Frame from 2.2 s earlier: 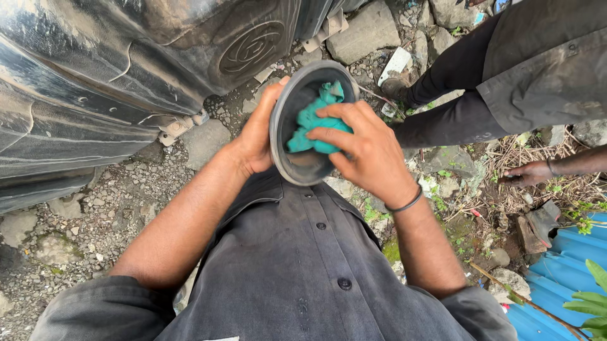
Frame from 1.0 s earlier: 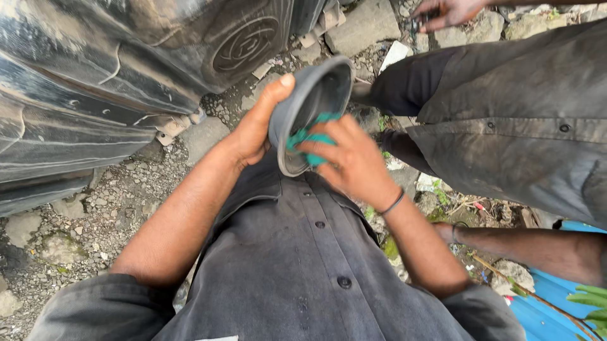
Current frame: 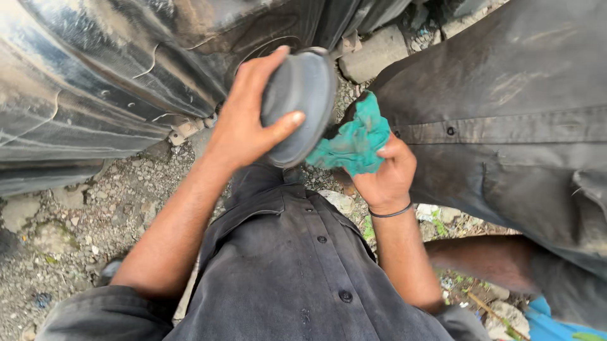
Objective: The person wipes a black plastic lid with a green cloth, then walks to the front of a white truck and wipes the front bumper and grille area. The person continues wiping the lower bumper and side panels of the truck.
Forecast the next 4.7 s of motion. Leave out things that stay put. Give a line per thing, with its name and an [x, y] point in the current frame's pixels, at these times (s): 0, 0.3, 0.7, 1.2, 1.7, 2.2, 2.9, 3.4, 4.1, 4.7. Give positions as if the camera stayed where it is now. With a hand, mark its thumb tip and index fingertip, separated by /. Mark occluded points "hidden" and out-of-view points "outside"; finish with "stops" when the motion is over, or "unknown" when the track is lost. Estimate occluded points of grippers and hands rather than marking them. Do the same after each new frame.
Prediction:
black plastic lid: [297, 107] [242, 122] [226, 141] [95, 193] outside outside outside outside outside outside
green cloth: [353, 140] [316, 136] [258, 120] [86, 227] outside outside outside outside outside outside
left hand: [296, 121]/[279, 54] [194, 105]/[236, 97] [174, 127]/[225, 115] [24, 182]/[86, 173] outside outside outside outside outside outside
right hand: [370, 150]/[358, 121] [318, 142]/[314, 125] [277, 121]/[268, 102] [130, 237]/[87, 240] outside outside outside outside outside outside

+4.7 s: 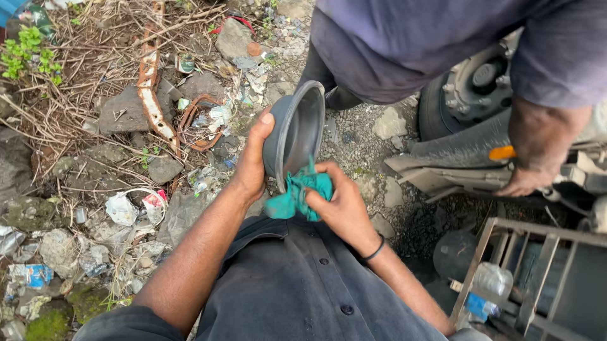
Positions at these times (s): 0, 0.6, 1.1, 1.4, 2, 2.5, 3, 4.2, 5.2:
black plastic lid: [297, 135] [301, 27] outside outside outside outside outside outside outside
green cloth: [302, 195] [386, 70] outside outside outside outside outside outside outside
left hand: [265, 120]/[285, 106] outside/[286, 2] outside outside outside outside outside outside outside
right hand: [304, 190]/[307, 173] [381, 66]/[388, 60] outside outside outside outside outside outside outside

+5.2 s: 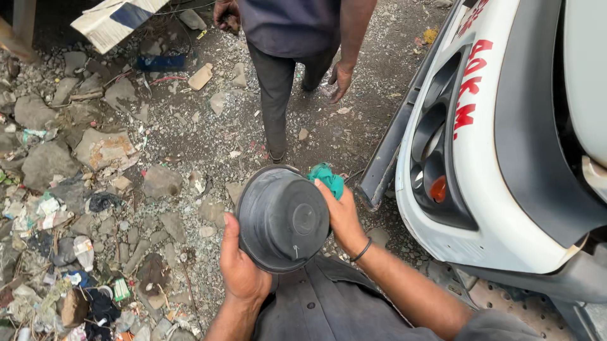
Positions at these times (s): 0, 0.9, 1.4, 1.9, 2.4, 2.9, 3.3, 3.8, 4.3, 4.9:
black plastic lid: [283, 219] outside outside outside outside outside outside hidden hidden hidden
green cloth: [326, 180] outside outside outside outside outside outside outside outside outside
left hand: [224, 218]/[261, 199] outside outside outside outside outside outside outside outside outside
right hand: [320, 184]/[313, 185] outside outside outside outside outside outside outside outside outside

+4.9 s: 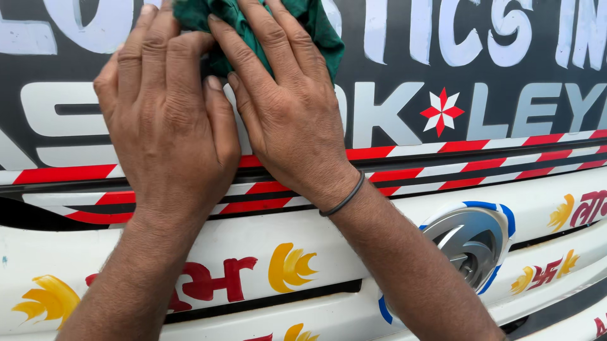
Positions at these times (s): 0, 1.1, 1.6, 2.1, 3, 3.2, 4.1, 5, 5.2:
green cloth: [261, 33] hidden hidden [369, 4] [561, 62] [449, 121] [603, 20] [308, 20] [207, 38]
left hand: [212, 84]/[202, 36] [254, 31]/outside [183, 55]/outside outside [280, 50]/[268, 55] [312, 56]/[303, 39] [314, 76]/outside [92, 99]/[25, 25] [18, 105]/outside
right hand: [243, 79]/[232, 31] [464, 19]/[451, 7] unknown

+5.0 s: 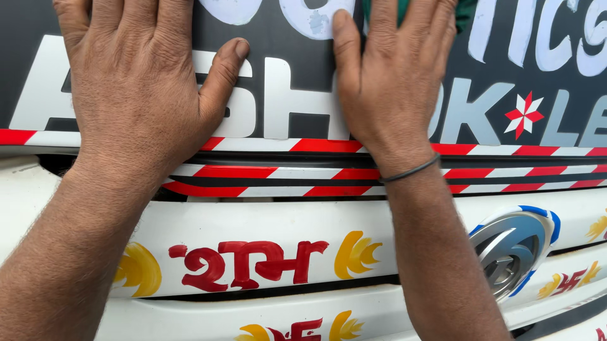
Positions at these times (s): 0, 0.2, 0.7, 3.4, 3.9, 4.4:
green cloth: [417, 11] [323, 20] [439, 23] outside outside outside
left hand: [208, 69]/outside [142, 68]/outside [72, 77]/outside outside outside outside
right hand: [351, 34]/outside [263, 62]/[282, 5] [360, 30]/outside outside outside outside

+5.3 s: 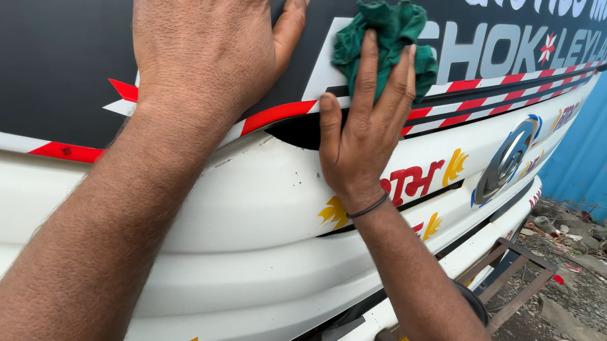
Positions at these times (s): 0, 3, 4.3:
green cloth: [384, 49] hidden outside
left hand: [289, 4]/[248, 5] [575, 22]/[551, 29] [596, 39]/[579, 44]
right hand: [347, 93]/[383, 51] [588, 21]/[583, 20] [592, 42]/[606, 28]

